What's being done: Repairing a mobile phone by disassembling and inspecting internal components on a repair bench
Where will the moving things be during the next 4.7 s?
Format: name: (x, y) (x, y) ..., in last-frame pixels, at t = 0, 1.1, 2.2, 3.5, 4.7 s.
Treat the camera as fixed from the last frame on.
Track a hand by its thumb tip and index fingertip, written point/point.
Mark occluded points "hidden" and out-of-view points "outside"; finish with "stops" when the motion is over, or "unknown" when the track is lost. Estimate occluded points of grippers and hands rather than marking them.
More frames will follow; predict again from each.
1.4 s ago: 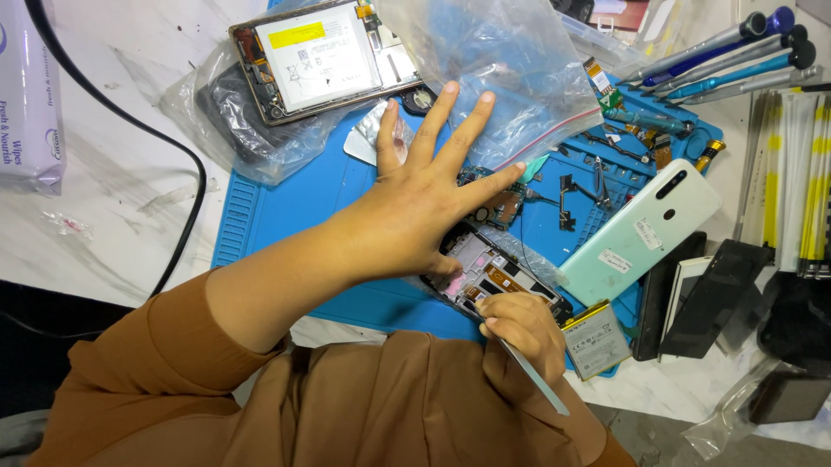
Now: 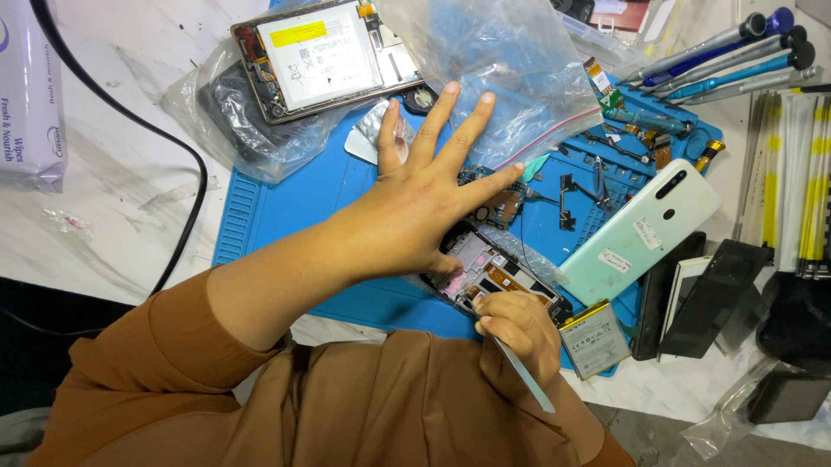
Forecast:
metal tweezers: (513, 358) (514, 358) (513, 361) (592, 282) (570, 315)
opened black phone chassis with orange flex cables: (495, 282) (495, 281) (494, 282) (500, 304) (487, 314)
left hand: (443, 274)/(516, 169) (444, 273)/(517, 171) (443, 275)/(517, 170) (428, 316)/(501, 232) (415, 305)/(474, 253)
right hand: (483, 319)/(484, 325) (485, 323)/(484, 327) (480, 323)/(483, 327) (584, 291)/(595, 279) (498, 359)/(512, 300)

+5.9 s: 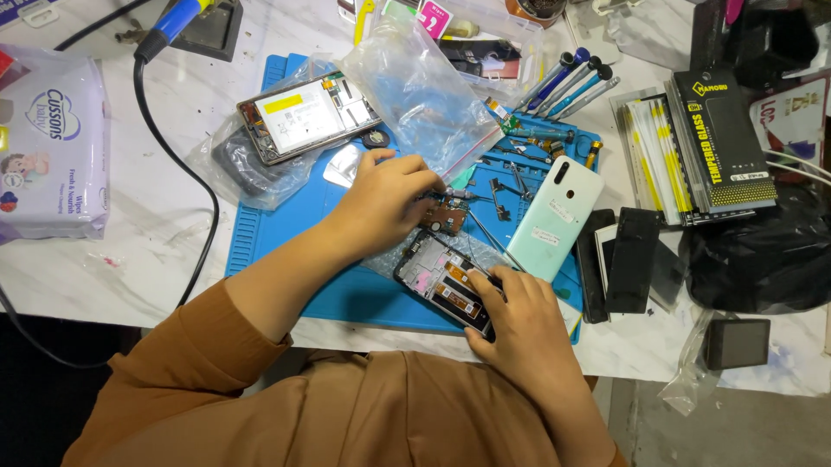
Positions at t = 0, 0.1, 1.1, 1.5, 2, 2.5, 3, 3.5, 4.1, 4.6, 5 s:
phone motherboard with copper shielding: (444, 214) (444, 214) (435, 228) (434, 230) (428, 252) (426, 254) (423, 257) stops
left hand: (430, 204)/(440, 194) (431, 201)/(442, 196) (429, 224)/(445, 190) (428, 225)/(441, 200) (416, 254)/(437, 222) (416, 248)/(434, 218) (409, 247)/(430, 216) (411, 250)/(431, 220) (423, 248)/(437, 217) (432, 229)/(433, 222) (428, 230)/(432, 222)
right hand: (471, 328)/(473, 275) (471, 328)/(473, 278) (458, 284)/(471, 255) (452, 270)/(461, 249) (445, 270)/(453, 252) stops

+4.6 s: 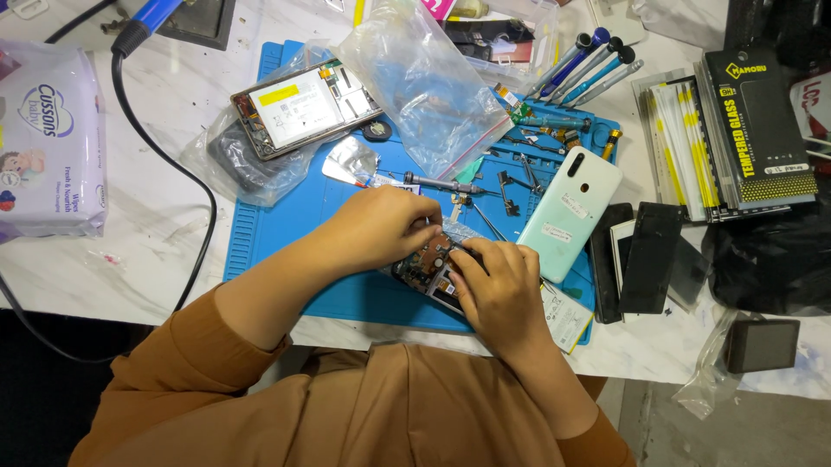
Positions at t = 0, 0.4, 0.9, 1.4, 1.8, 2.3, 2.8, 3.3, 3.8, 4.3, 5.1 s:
left hand: (434, 229)/(436, 221) (430, 230)/(434, 220) (425, 233)/(428, 230) (414, 265)/(427, 225) (406, 276)/(431, 227) (407, 273)/(425, 228) (419, 263)/(425, 250) (420, 253)/(423, 250) (422, 269)/(429, 248) (443, 228)/(436, 233) (440, 244)/(449, 247)
right hand: (451, 271)/(454, 254) (451, 270)/(454, 254) (452, 271)/(455, 254) (452, 269)/(455, 256) (475, 262)/(483, 245) (464, 268)/(468, 253) (475, 263)/(471, 252) (479, 264)/(470, 261) (475, 264)/(469, 263) (479, 270)/(475, 269) (494, 270)/(490, 268)

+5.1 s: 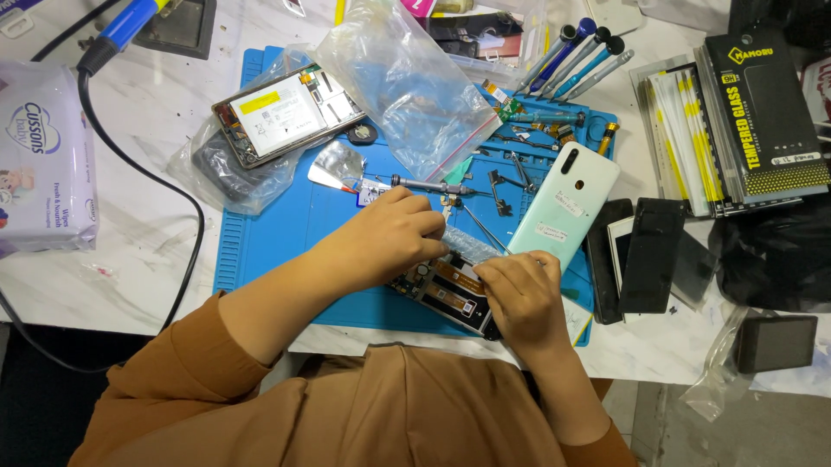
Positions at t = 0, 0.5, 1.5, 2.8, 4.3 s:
opened black phone chassis with orange flex cables: (448, 289) (450, 290) (457, 288) (446, 285) (434, 232)
phone motherboard with copper shielding: (413, 276) (413, 282) (416, 280) (411, 264) (399, 181)
left hand: (427, 248)/(436, 250) (440, 256)/(442, 258) (434, 255)/(442, 257) (410, 209)/(419, 211) (410, 299)/(456, 170)
right hand: (484, 273)/(479, 271) (481, 274)/(475, 268) (529, 288)/(511, 291) (460, 336)/(477, 275) (442, 299)/(489, 238)

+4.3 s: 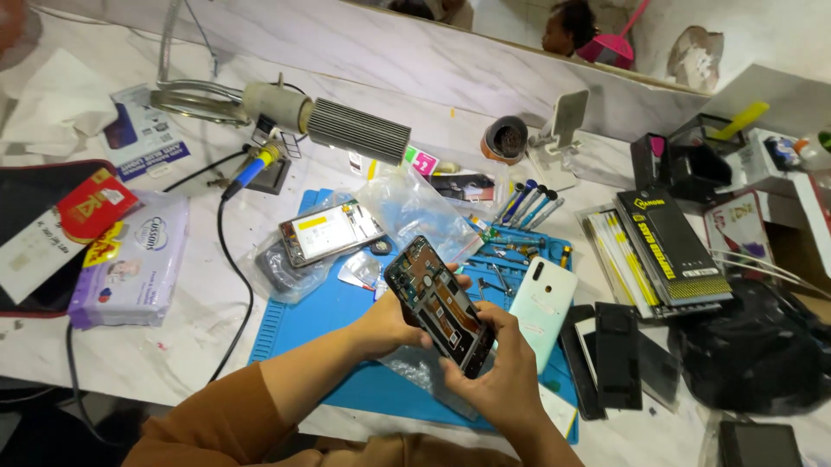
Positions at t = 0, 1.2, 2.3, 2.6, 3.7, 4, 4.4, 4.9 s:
opened black phone chassis with orange flex cables: (440, 306) (450, 308) (468, 360) (470, 362) (473, 358) (472, 359) (473, 358) (475, 352)
phone motherboard with copper shielding: (417, 270) (444, 272) hidden hidden (479, 324) (478, 325) (479, 325) (479, 317)
left hand: (425, 343)/(455, 266) (441, 331)/(467, 281) (460, 367)/(488, 340) (462, 366)/(486, 333) (462, 365)/(484, 330) (459, 367)/(485, 331) (461, 367)/(485, 331) (460, 356)/(483, 328)
right hand: (445, 364)/(479, 314) (457, 332)/(451, 311) (498, 313)/(486, 300) (495, 306)/(483, 298) (483, 342)/(500, 313) (478, 341)/(498, 313) (478, 339)/(500, 313) (487, 323)/(497, 306)

